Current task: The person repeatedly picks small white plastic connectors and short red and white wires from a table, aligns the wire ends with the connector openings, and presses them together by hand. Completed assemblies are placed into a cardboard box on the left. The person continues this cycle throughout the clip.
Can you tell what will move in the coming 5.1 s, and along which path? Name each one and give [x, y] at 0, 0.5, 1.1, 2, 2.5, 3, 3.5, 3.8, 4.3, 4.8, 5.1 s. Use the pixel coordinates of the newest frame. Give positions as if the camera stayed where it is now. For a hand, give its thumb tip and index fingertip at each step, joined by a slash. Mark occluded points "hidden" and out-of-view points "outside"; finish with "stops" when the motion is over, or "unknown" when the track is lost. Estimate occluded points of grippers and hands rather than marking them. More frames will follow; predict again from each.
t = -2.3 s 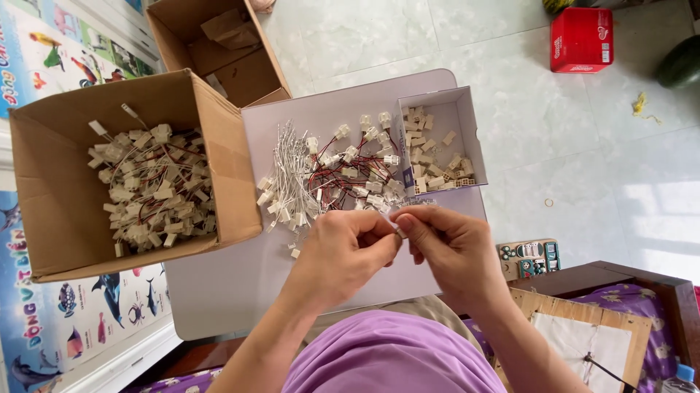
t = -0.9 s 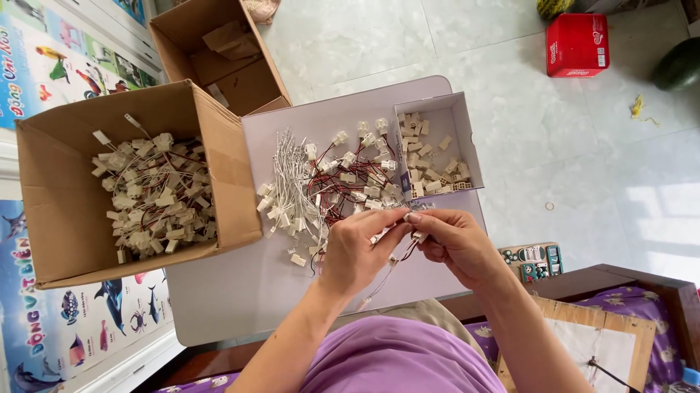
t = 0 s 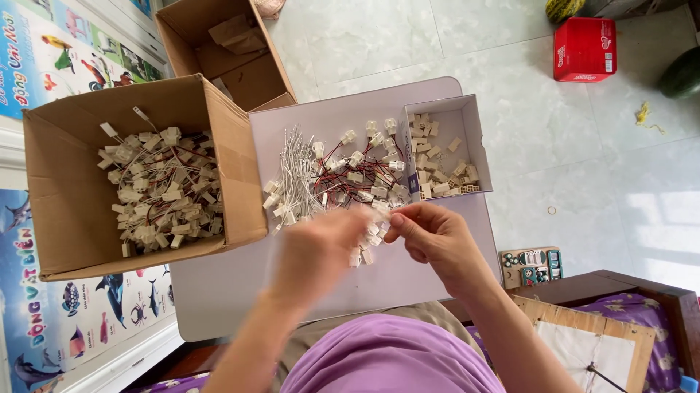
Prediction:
red-black wire with white plug: hidden hidden [351, 229] [359, 236] [361, 250] [359, 265] [352, 269] [356, 269] stops
left hand: [355, 226]/[368, 213] [323, 224]/[317, 224] [343, 227]/[341, 217] [359, 223]/[362, 222] [358, 223]/[365, 225] [359, 225]/[366, 233] [356, 230]/[354, 240] [364, 232]/[361, 243] [372, 235]/[367, 244] stops
right hand: [398, 217]/[390, 220] [418, 196]/[407, 209] [368, 232]/[370, 244] [385, 217]/[375, 206] [389, 213]/[383, 212] [384, 217]/[376, 214] [399, 219]/[381, 190] [411, 222]/[392, 203] [418, 218]/[398, 211] [411, 222]/[395, 207] [412, 221]/[393, 205]

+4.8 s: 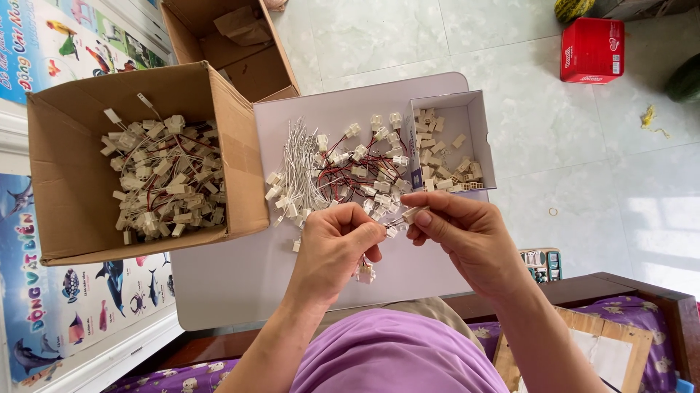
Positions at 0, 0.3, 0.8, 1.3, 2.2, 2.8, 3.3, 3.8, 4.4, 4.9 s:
red-black wire with white plug: [366, 263] [367, 262] [379, 253] [400, 225] [463, 247] [426, 250] [424, 254] [408, 227] [406, 223] [414, 225]
white connector housing: [413, 215] [412, 215] [401, 219] [412, 214] [487, 229] [447, 234] [446, 235] [433, 220] stops
left hand: [381, 228]/[377, 238] [383, 226]/[380, 238] [390, 227]/[389, 237] [400, 219]/[398, 229] [404, 219]/[408, 216] [445, 211]/[442, 207] [439, 229]/[447, 218] [431, 224]/[427, 216] [424, 225]/[427, 210] [429, 230]/[426, 213]
right hand: [423, 217]/[406, 201] [424, 216]/[405, 199] [409, 223]/[396, 201] [418, 218]/[407, 195] [504, 218]/[487, 218] [459, 220]/[444, 223] [450, 220]/[437, 221] [445, 209]/[429, 209] [441, 214]/[427, 218] [450, 214]/[445, 217]

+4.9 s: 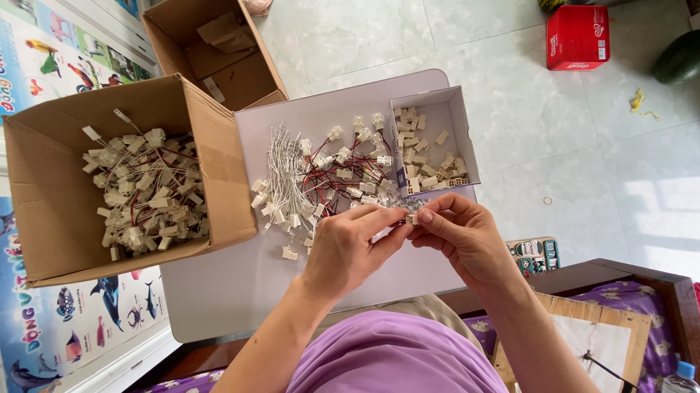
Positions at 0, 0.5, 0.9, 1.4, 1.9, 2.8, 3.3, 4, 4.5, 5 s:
red-black wire with white plug: [394, 225] [402, 257] [410, 257] [411, 269] [392, 279] [411, 261] [411, 255] [408, 254] [398, 257] [398, 248]
white connector housing: [412, 218] [415, 242] [420, 233] hidden hidden [411, 230] [412, 231] [409, 230] [408, 224] [403, 223]
white wire with white plug: hidden hidden hidden [340, 228] [332, 203] [364, 219] [345, 253] [351, 262] [391, 240] [396, 238]
left hand: [407, 229]/[402, 213] [344, 222]/[349, 218] [308, 200]/[299, 208] [332, 236]/[333, 228] [338, 232]/[342, 231] [366, 226]/[366, 227] [356, 220]/[363, 224] [366, 221]/[379, 225] [385, 248]/[383, 258] [389, 250]/[389, 262]
right hand: [429, 212]/[425, 214] [419, 229]/[412, 234] [419, 211]/[413, 227] [367, 215]/[357, 240] [349, 240]/[349, 248] [387, 199]/[375, 198] [391, 200]/[384, 205] [388, 202]/[380, 205] [401, 189]/[387, 207] [395, 194]/[392, 200]

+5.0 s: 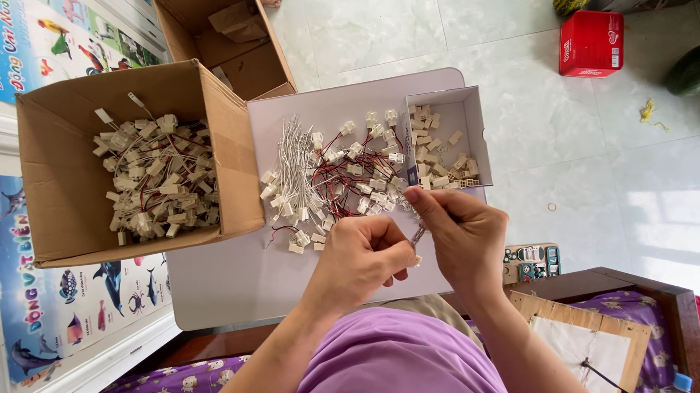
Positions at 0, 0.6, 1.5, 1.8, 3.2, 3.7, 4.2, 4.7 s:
red-black wire with white plug: [417, 249] [417, 243] [417, 234] [402, 224] hidden [474, 262] [421, 257] [413, 259]
white connector housing: [423, 224] [429, 221] [437, 216] [451, 221] [418, 220] [487, 246] [431, 237] [413, 232]
white wire with white plug: [416, 238] [411, 244] [404, 253] [422, 251] [398, 223] [453, 253] hidden hidden
left hand: [408, 250]/[408, 262] [406, 236]/[406, 252] [378, 276]/[377, 275] [412, 263]/[407, 259] [404, 230]/[401, 233] [432, 227]/[425, 223] [426, 220]/[425, 221] [406, 239]/[410, 227]
right hand: [417, 194]/[413, 199] [405, 197]/[395, 207] [438, 182]/[424, 191] [470, 192]/[450, 169] [416, 222]/[411, 209] [497, 235]/[485, 239] [437, 223]/[424, 228] [427, 224]/[424, 221]

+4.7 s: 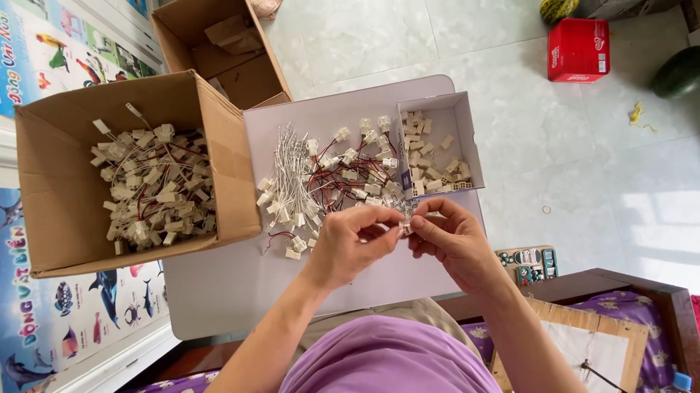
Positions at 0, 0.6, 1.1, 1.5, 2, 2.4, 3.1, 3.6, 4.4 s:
red-black wire with white plug: [408, 255] [395, 258] [396, 257] [398, 258] [175, 219] hidden hidden hidden hidden
white connector housing: [406, 228] [407, 222] [407, 222] [406, 222] [167, 161] hidden hidden hidden hidden
handful of white connector housings: hidden hidden hidden hidden hidden hidden hidden [446, 130] [420, 221]
red-black wire with white plug: [337, 139] [337, 139] [337, 139] [337, 139] [337, 139] [337, 139] [337, 139] [345, 118] [374, 180]
left hand: [399, 234]/[403, 223] [396, 232]/[399, 217] [399, 233]/[399, 218] [397, 231]/[399, 216] [158, 170]/[151, 154] [363, 194]/[358, 168] [409, 177]/[396, 175] [337, 133]/[333, 133] [350, 166]/[352, 156]
right hand: [420, 220]/[417, 218] [421, 214]/[418, 219] [420, 214]/[419, 219] [417, 213]/[416, 218] [412, 122]/[416, 115] [387, 138]/[401, 124] [385, 141]/[411, 152] [450, 100]/[444, 113] [387, 193]/[373, 202]

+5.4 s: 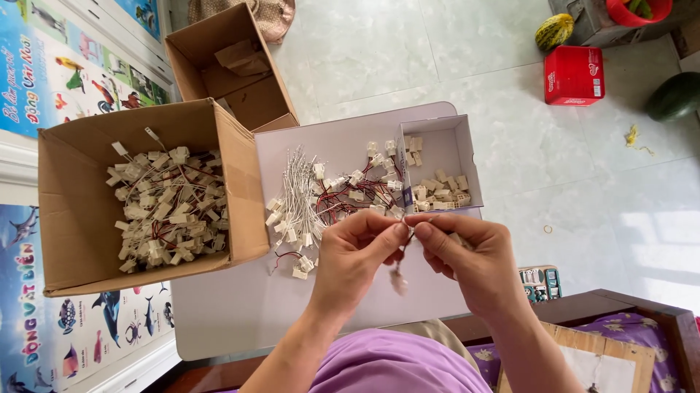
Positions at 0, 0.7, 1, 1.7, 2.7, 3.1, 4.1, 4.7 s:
handful of white connector housings: [455, 242] [449, 261] [455, 263] [463, 259] [458, 259] [454, 254] [457, 254] [513, 279]
red-black wire with white plug: [398, 265] [377, 282] [373, 289] [383, 284] [367, 279] [399, 258] [390, 253] [455, 280]
white connector housing: hidden hidden [435, 230] [431, 227] [413, 245] [412, 259] [415, 252] [485, 266]
left hand: [395, 227]/[400, 229] [407, 246]/[405, 255] [400, 259]/[392, 266] [408, 250]/[394, 259] [399, 255]/[396, 264] [395, 267]/[393, 271] [407, 254]/[405, 258] [421, 237]/[415, 230]
right hand: [424, 229]/[412, 221] [441, 218]/[406, 218] [442, 236]/[417, 214] [441, 234]/[430, 214] [427, 244]/[407, 239] [418, 255]/[404, 253] [420, 253]/[418, 251] [491, 253]/[481, 260]

